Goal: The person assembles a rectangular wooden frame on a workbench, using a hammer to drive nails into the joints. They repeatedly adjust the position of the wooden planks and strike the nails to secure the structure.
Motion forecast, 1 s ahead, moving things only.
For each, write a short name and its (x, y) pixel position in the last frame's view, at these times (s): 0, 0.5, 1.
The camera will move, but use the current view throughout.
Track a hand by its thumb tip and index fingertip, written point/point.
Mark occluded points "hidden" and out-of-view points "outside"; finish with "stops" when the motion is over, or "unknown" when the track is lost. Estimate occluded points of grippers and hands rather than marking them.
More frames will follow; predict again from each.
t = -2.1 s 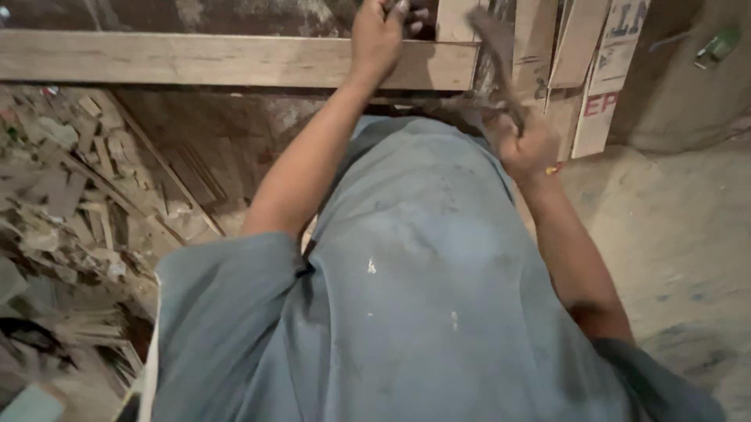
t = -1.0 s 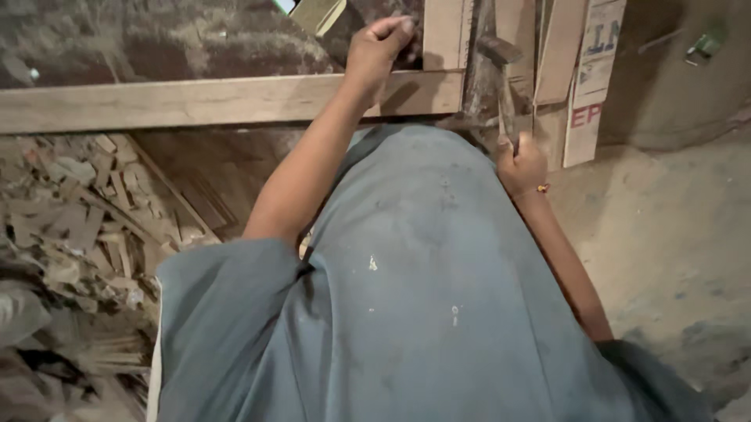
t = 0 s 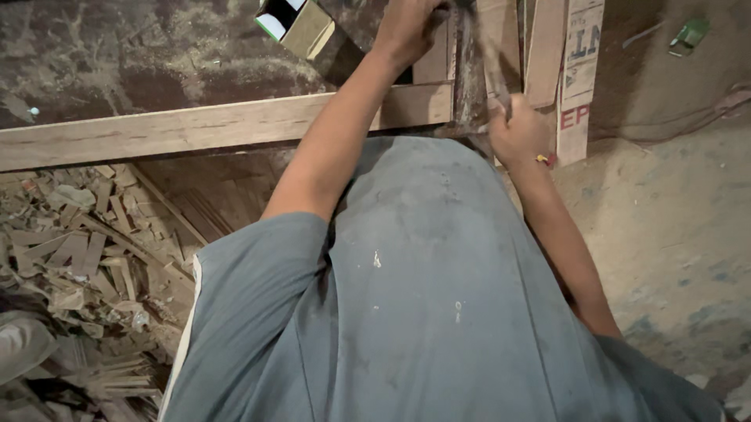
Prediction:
hammer with wooden handle: (488, 59) (545, 70) (560, 58)
right hand: (493, 102)/(507, 107) (497, 109)/(501, 114) (508, 113)/(511, 115)

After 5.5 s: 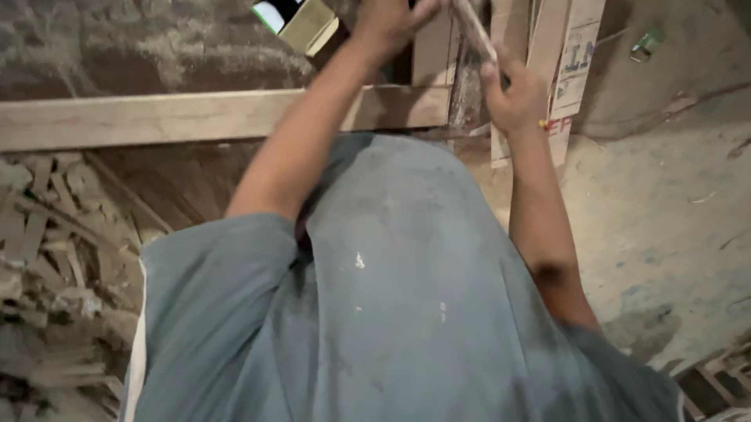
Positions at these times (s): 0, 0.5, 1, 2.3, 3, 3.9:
hammer with wooden handle: (475, 29) (488, 89) (486, 79) (496, 115) (491, 86) (441, 98)
left hand: (447, 19)/(437, 7) (473, 75)/(466, 1) (461, 60)/(463, 6) (451, 66)/(454, 22) (504, 58)/(482, 41) (440, 61)/(442, 53)
right hand: (488, 76)/(495, 57) (479, 118)/(484, 122) (484, 103)/(494, 103) (487, 139)/(493, 147) (483, 123)/(473, 122) (459, 139)/(470, 143)

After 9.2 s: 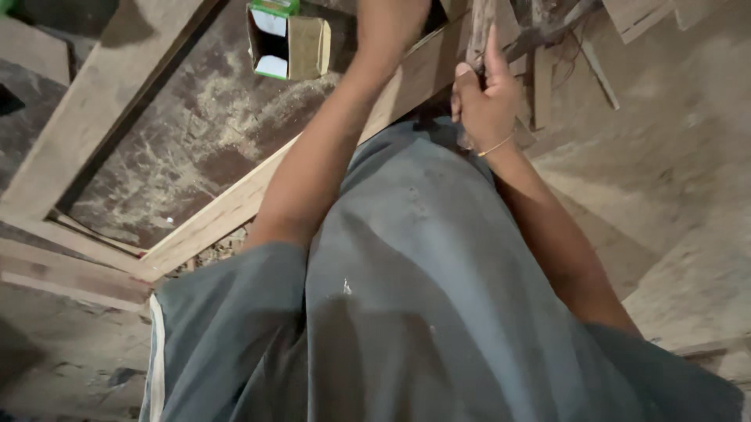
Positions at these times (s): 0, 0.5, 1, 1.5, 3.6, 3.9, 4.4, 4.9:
hammer with wooden handle: (479, 35) (498, 16) (482, 11) (500, 2) outside outside outside outside
small green cardboard nail box: (285, 41) (285, 41) (285, 41) (285, 41) (285, 41) (285, 41) (285, 41) (304, 49)
right hand: (467, 67)/(497, 20) (496, 64)/(505, 12) (497, 50)/(499, 2) (491, 52)/(506, 13) outside outside outside outside

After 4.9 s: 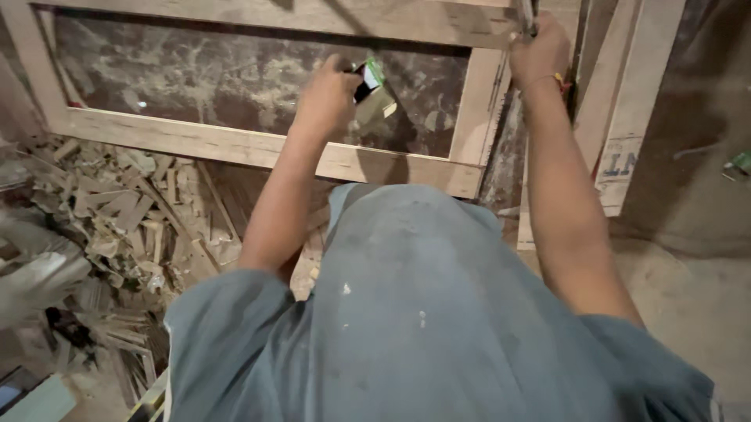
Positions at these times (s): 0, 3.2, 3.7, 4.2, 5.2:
hammer with wooden handle: (527, 14) (550, 98) (517, 85) (530, 87) (523, 88)
small green cardboard nail box: (370, 89) (354, 69) (354, 69) (354, 69) (328, 67)
right hand: (519, 35)/(529, 29) (530, 124)/(538, 97) (516, 110)/(519, 75) (514, 125)/(533, 94) (512, 130)/(542, 98)

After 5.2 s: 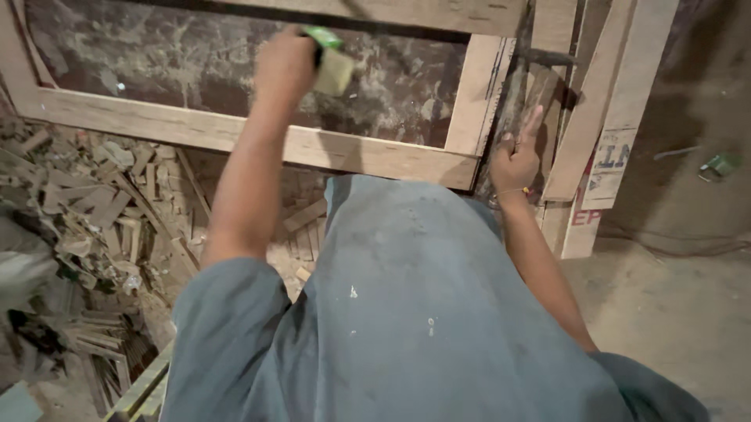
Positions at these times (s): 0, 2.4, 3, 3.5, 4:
hammer with wooden handle: (524, 94) (536, 78) (582, 94) (489, 65) (494, 69)
small green cardboard nail box: (325, 61) (318, 48) (308, 58) (218, 68) (70, 44)
left hand: (306, 54)/(307, 52) (313, 37)/(298, 17) (284, 44)/(286, 39) (206, 66)/(206, 59) (54, 38)/(46, 37)
right hand: (510, 136)/(543, 106) (533, 119)/(546, 86) (542, 119)/(565, 95) (478, 128)/(493, 99) (481, 135)/(503, 104)

